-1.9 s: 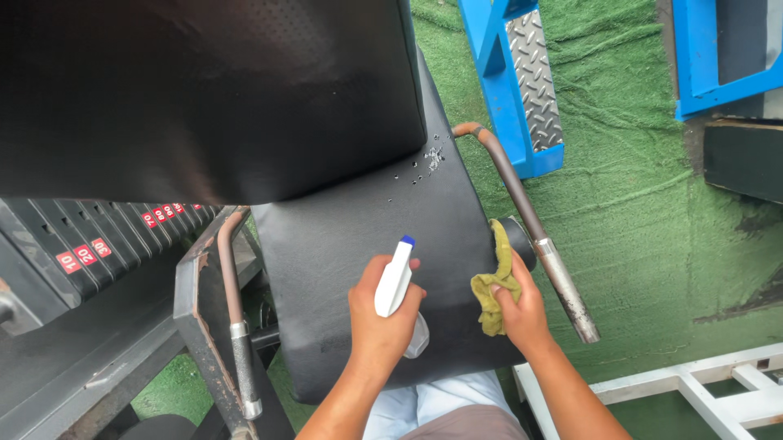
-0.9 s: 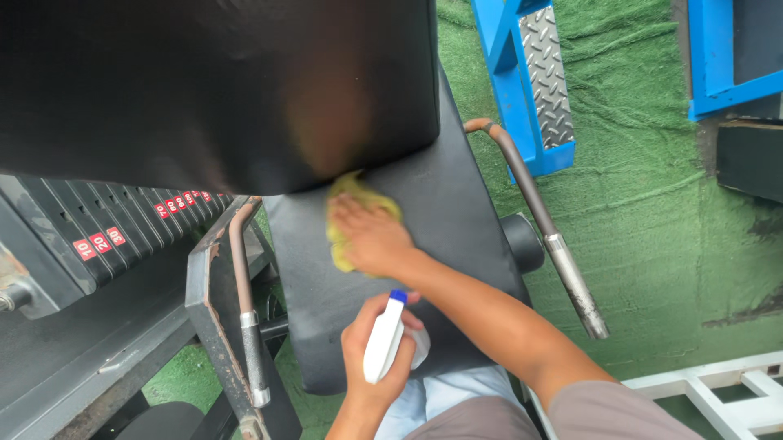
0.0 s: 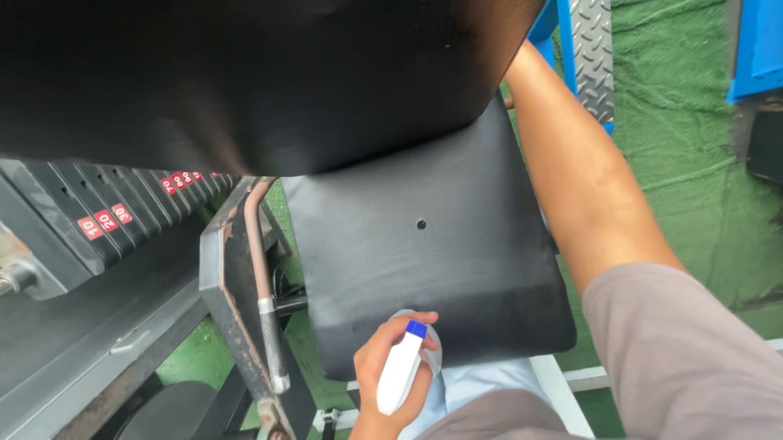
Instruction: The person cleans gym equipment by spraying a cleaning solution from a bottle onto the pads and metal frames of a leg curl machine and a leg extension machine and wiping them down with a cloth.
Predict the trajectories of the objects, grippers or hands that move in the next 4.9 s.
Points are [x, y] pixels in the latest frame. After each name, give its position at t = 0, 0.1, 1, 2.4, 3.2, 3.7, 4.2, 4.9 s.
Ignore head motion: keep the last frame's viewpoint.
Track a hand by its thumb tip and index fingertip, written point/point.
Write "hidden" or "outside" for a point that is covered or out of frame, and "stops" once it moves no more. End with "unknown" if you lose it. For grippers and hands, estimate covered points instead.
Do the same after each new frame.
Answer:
spray bottle with white trigger and blue nozzle: [403, 364] [398, 371] outside outside outside outside outside outside
yellow-green cleaning cloth: [486, 117] [499, 107] [387, 165] [516, 283] [511, 264] [345, 329] [336, 348] [303, 173]
left hand: [418, 351]/[425, 335] [413, 360]/[422, 343] outside outside outside outside outside outside
right hand: [478, 97]/[464, 93] [489, 91]/[476, 78] [352, 192]/[360, 152] [499, 292]/[515, 259] [536, 270]/[549, 239] [348, 358]/[324, 332] [362, 370]/[323, 356] [293, 190]/[302, 162]

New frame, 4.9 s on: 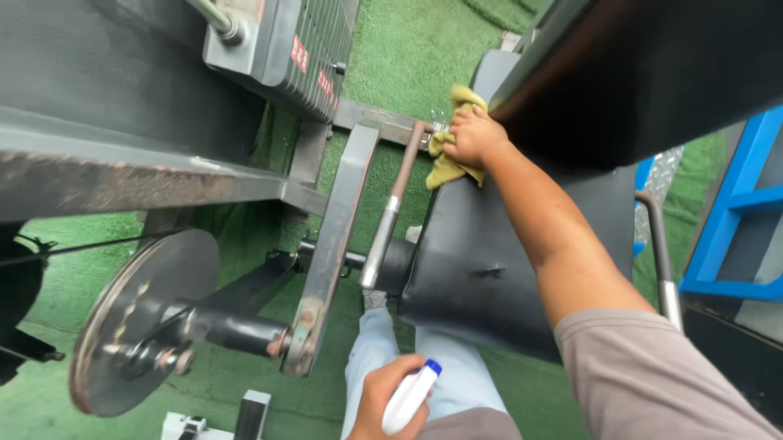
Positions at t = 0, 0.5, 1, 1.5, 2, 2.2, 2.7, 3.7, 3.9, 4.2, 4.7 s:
spray bottle with white trigger and blue nozzle: [409, 398] [417, 358] [419, 340] [426, 369] outside outside outside outside outside outside [624, 390]
yellow-green cleaning cloth: [455, 142] [423, 268] [489, 97] [421, 273] [567, 313] [578, 310] [439, 259] [588, 250] [596, 305] [635, 405] outside
left hand: [422, 395]/[431, 368] [425, 358]/[443, 325] [426, 334]/[441, 304] [440, 365]/[451, 336] outside outside outside outside outside outside [645, 390]/[639, 384]
right hand: [442, 147]/[453, 135] [419, 275]/[424, 262] [458, 114]/[470, 96] [418, 285]/[413, 280] [561, 325]/[585, 292] [566, 315]/[597, 291] [402, 288]/[419, 248] [601, 252]/[598, 264] [607, 314]/[598, 325] [658, 413]/[644, 404] outside

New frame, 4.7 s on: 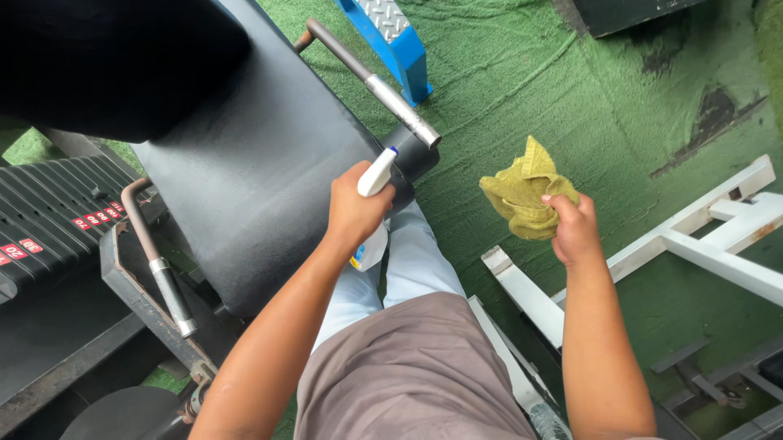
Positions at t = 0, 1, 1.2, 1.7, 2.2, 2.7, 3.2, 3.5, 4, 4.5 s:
spray bottle with white trigger and blue nozzle: [373, 208] [331, 236] [329, 243] [303, 291] [302, 295] [333, 277] [342, 264] [342, 269] [346, 241] [347, 182]
yellow-green cleaning cloth: [529, 193] [399, 115] [435, 147] [426, 79] [369, 56] [334, 39] [366, 69] [330, 46] [363, 67] [343, 63]
left hand: [386, 190]/[384, 189] [342, 234]/[339, 211] [342, 241]/[339, 220] [318, 283]/[317, 269] [314, 284]/[313, 272] [343, 264]/[330, 247] [352, 254]/[342, 231] [351, 257]/[341, 237] [353, 225]/[341, 207] [359, 176]/[342, 154]
right hand: [542, 196]/[549, 189] [378, 126]/[394, 107] [417, 159]/[428, 152] [410, 105]/[427, 111] [363, 34]/[372, 28] [314, 16]/[342, 19] [360, 78]/[382, 63] [307, 14]/[327, 29] [365, 89]/[380, 64] [341, 72]/[344, 77]

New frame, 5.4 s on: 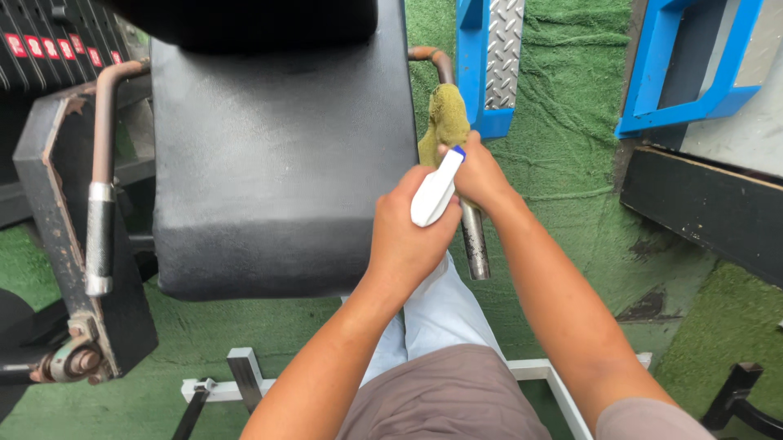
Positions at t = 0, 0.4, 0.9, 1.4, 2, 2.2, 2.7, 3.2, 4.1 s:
spray bottle with white trigger and blue nozzle: [433, 199] [424, 80] [383, 82] [376, 78] [367, 84] [368, 85] [360, 78] [349, 74] [352, 79]
yellow-green cleaning cloth: [445, 125] [446, 112] [434, 98] [444, 124] [454, 150] [450, 143] [424, 75] [445, 128] [433, 85]
left hand: [450, 203]/[449, 185] [438, 96]/[446, 58] [407, 85]/[410, 80] [403, 83]/[398, 80] [409, 91]/[424, 81] [409, 89]/[440, 77] [401, 76]/[399, 73] [382, 73]/[373, 66] [387, 80]/[396, 72]
right hand: [434, 146]/[458, 147] [428, 86]/[436, 90] [433, 88]/[447, 80] [441, 133]/[441, 130] [450, 177]/[459, 171] [444, 169]/[468, 136] [425, 80]/[400, 59] [452, 143]/[462, 145] [409, 64]/[417, 60]

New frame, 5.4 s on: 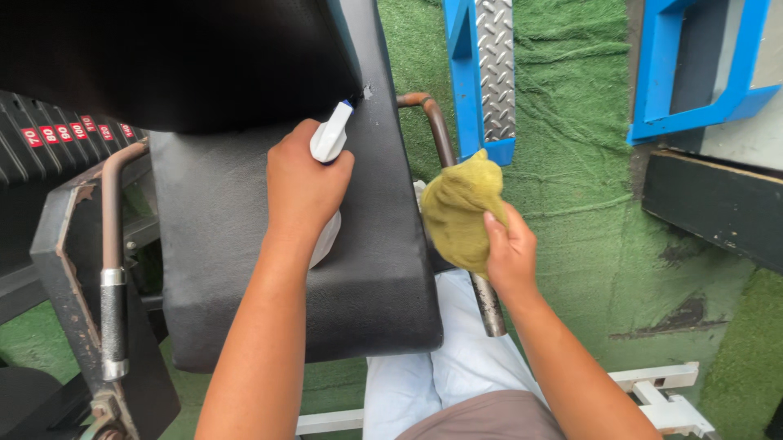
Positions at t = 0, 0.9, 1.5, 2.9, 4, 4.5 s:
spray bottle with white trigger and blue nozzle: [324, 177] [313, 174] [334, 163] [251, 231] [75, 325] [95, 293]
yellow-green cleaning cloth: [464, 214] [394, 135] [351, 9] [373, 109] [284, 241] [290, 189]
left hand: [333, 157]/[329, 141] [322, 169]/[325, 157] [341, 164]/[341, 156] [264, 218]/[254, 194] [97, 310]/[83, 295] [114, 284]/[97, 266]
right hand: [495, 214]/[486, 198] [400, 168]/[363, 145] [363, 7]/[373, 26] [376, 126]/[379, 104] [288, 289]/[307, 263] [302, 184]/[304, 190]

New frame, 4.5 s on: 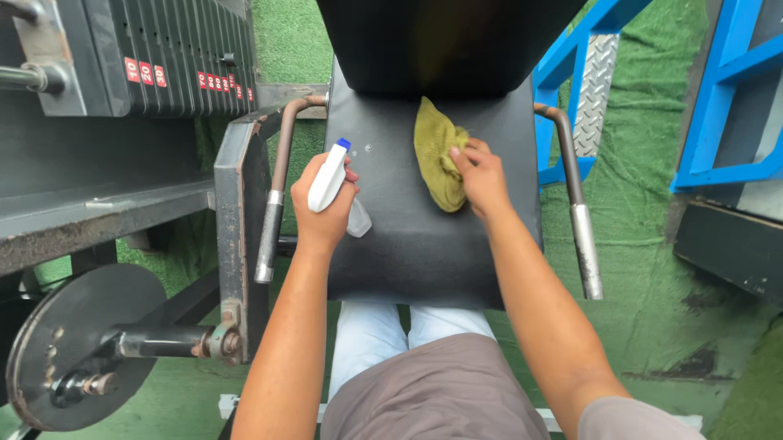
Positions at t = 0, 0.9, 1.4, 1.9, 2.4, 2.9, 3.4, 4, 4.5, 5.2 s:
yellow-green cleaning cloth: [440, 154] [544, 208] [443, 229] [435, 214] [459, 221] [403, 168] [479, 207] [463, 194] [459, 187] [443, 203]
right hand: [454, 151]/[450, 157] [645, 186]/[621, 228] [461, 329]/[460, 326] [472, 199]/[472, 202] [466, 220]/[469, 204] [368, 193]/[378, 157] [429, 248]/[459, 219] [545, 205]/[555, 169] [456, 256]/[479, 231] [409, 226]/[402, 214]

